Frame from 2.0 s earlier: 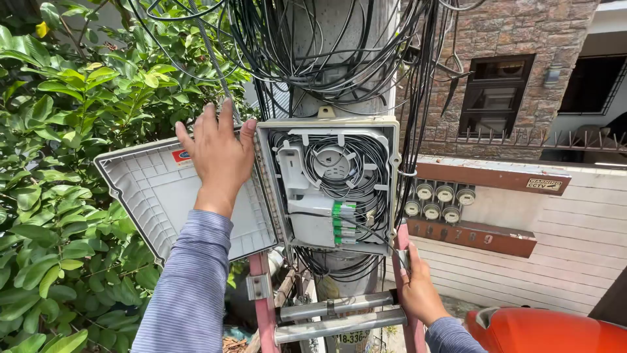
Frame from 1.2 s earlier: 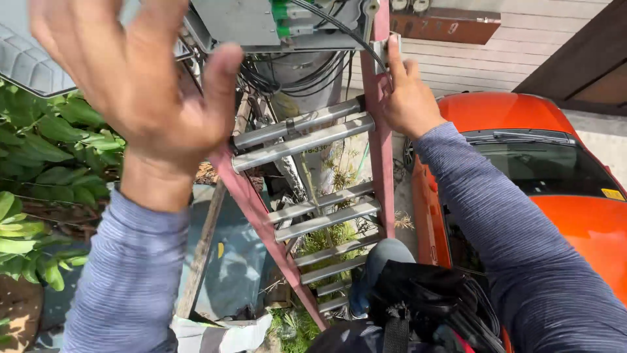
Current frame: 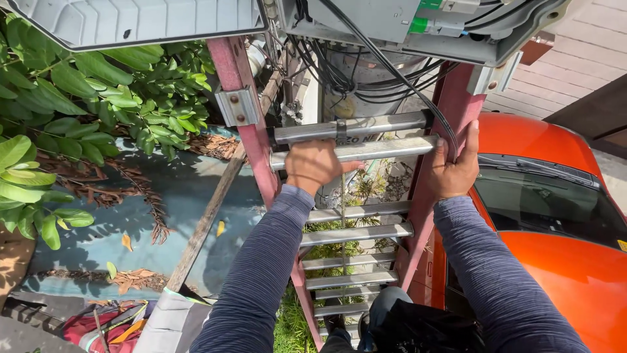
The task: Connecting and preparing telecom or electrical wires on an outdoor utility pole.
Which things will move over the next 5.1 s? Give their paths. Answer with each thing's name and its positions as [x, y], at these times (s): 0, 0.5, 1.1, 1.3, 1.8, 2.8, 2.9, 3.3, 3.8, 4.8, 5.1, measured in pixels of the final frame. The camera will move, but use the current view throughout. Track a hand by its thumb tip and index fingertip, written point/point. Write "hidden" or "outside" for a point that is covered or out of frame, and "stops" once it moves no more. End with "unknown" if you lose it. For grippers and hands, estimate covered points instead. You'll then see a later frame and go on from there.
black fiber drop cable: [397, 71] [409, 83] [409, 81] [376, 75] [380, 85] outside outside outside outside [192, 152] [201, 153]
left hand: [364, 167]/[326, 157] [364, 166]/[329, 153] [363, 165]/[325, 155] [362, 166]/[323, 160] [358, 169]/[320, 158] [344, 165]/[315, 143] [345, 165]/[314, 147] [339, 161]/[317, 139] [330, 152]/[305, 144] [312, 165]/[351, 183] [409, 204]/[394, 183]
right hand: [441, 141]/[477, 122] [440, 139]/[476, 121] [441, 138]/[478, 121] [440, 143]/[477, 124] [456, 157]/[480, 125] unknown

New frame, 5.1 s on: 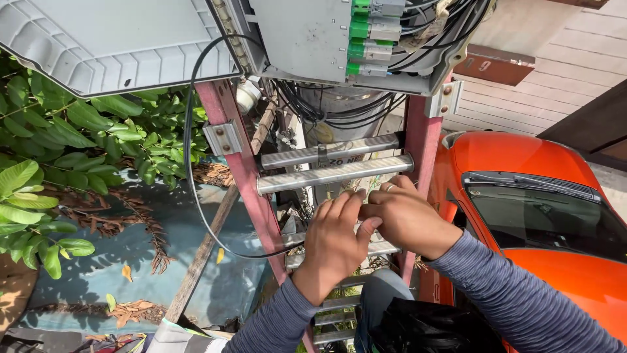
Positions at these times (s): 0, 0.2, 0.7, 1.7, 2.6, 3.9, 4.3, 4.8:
black fiber drop cable: [193, 186] [173, 195] [151, 180] [132, 190] [130, 184] [140, 189] [136, 188] [124, 185]
left hand: [384, 228]/[372, 208] [366, 204]/[360, 196] [340, 178]/[336, 172] [345, 174]/[341, 169] [340, 173]/[341, 168] [341, 176]/[343, 171] [341, 181]/[343, 177] [342, 188]/[344, 184]
right hand: [380, 227]/[372, 218] [367, 217]/[363, 207] [372, 159]/[367, 155] [360, 166]/[357, 162] [356, 168]/[350, 169] [355, 172]/[351, 172] [354, 176]/[349, 177] [352, 183]/[347, 184]

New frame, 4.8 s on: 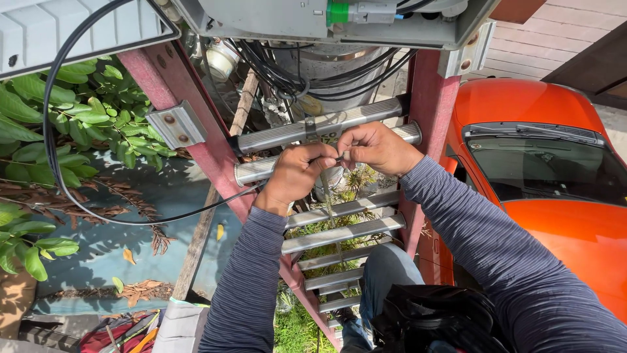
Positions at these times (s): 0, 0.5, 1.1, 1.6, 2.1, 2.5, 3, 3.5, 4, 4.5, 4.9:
black fiber drop cable: [62, 186] [84, 175] [112, 190] [126, 192] [116, 183] [113, 174] [88, 185] [187, 248] [201, 244] [187, 243] [141, 242]
red-handled cutting pliers: hidden hidden hidden hidden hidden hidden hidden outside outside outside [474, 352]
left hand: [335, 160]/[337, 155] [334, 145]/[331, 137] [328, 134]/[316, 123] [314, 126]/[314, 123] [308, 133]/[314, 132] [310, 137]/[316, 137] [315, 131]/[317, 128] [316, 118]/[315, 116] [316, 115]/[317, 116] [320, 111]/[322, 109] [326, 119]/[326, 117]
right hand: [347, 154]/[340, 155] [349, 133]/[341, 133] [328, 122]/[322, 123] [324, 132]/[325, 133] [319, 142]/[321, 140] [321, 147]/[322, 144] [319, 133]/[322, 136] [371, 163]/[370, 147] outside/[458, 346] [450, 342]/[436, 323] [456, 352]/[428, 321]

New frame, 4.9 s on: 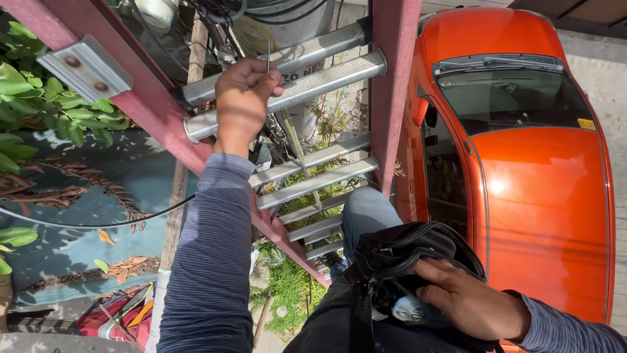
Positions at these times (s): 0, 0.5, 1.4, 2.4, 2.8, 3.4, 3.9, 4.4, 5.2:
black fiber drop cable: [78, 227] [43, 217] [31, 187] [84, 217] [87, 217] [87, 216] [86, 212] [90, 214] [97, 214]
red-handled cutting pliers: [439, 290] [439, 288] [377, 166] [296, 72] [299, 76] [298, 74] stops
right hand: [423, 292]/[397, 268] [448, 295]/[432, 275] [384, 196]/[359, 171] [334, 103]/[306, 48] [341, 101]/[307, 50] [345, 95]/[306, 48] [339, 102]/[305, 50] [341, 100]/[306, 51] [344, 91]/[299, 48]

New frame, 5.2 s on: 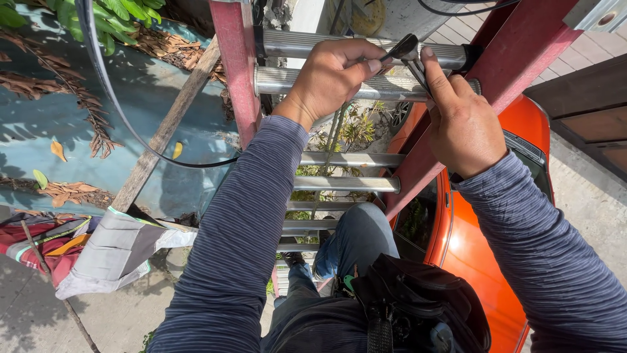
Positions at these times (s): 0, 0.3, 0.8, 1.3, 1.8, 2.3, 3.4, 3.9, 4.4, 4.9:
black fiber drop cable: [124, 120] [125, 121] [143, 128] [146, 125] [138, 124] [138, 120] [151, 94] [114, 55] [107, 46] [53, 43]
red-handled cutting pliers: [415, 69] [414, 67] [413, 62] [408, 63] [407, 64] [408, 63] [408, 68] [400, 83] [398, 87] [394, 89]
left hand: [378, 63]/[387, 62] [378, 63]/[388, 63] [372, 63]/[385, 60] [375, 62]/[383, 58] [373, 62]/[382, 61] [371, 61]/[382, 59] [371, 60]/[371, 65] [367, 64]/[365, 62] [368, 64]/[370, 64] [362, 70]/[361, 67]
right hand: [438, 108]/[429, 47] [439, 107]/[430, 47] [439, 104]/[425, 46] [430, 96]/[423, 46] [429, 96]/[423, 46] [429, 100]/[422, 47] [421, 98]/[434, 86] [422, 111]/[433, 97] [417, 112]/[428, 102] [415, 117]/[424, 104]

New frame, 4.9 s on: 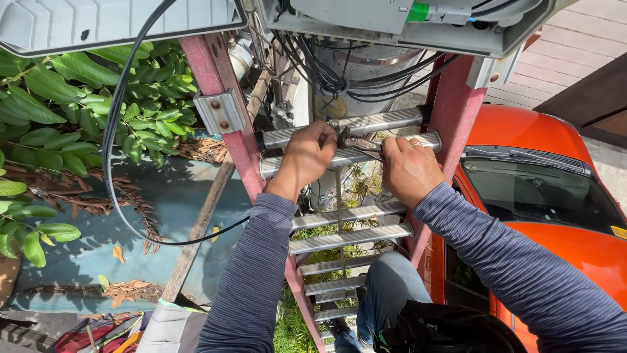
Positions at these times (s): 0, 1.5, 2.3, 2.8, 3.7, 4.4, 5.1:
black fiber drop cable: [109, 186] [115, 173] [69, 171] [108, 162] [124, 252] [119, 245] [25, 103]
red-handled cutting pliers: [364, 146] [372, 135] [379, 124] [345, 164] [327, 175] [361, 132] [498, 168]
left hand: [333, 139]/[332, 136] [346, 141]/[345, 145] [350, 150]/[347, 151] [333, 180]/[336, 177] [321, 209]/[311, 205] [286, 156]/[285, 156] [283, 162]/[288, 164]
right hand: [389, 164]/[393, 151] [354, 153]/[355, 143] [358, 143]/[358, 143] [351, 186]/[351, 187] [326, 197]/[325, 189] [370, 150]/[375, 125] [503, 228]/[492, 124]

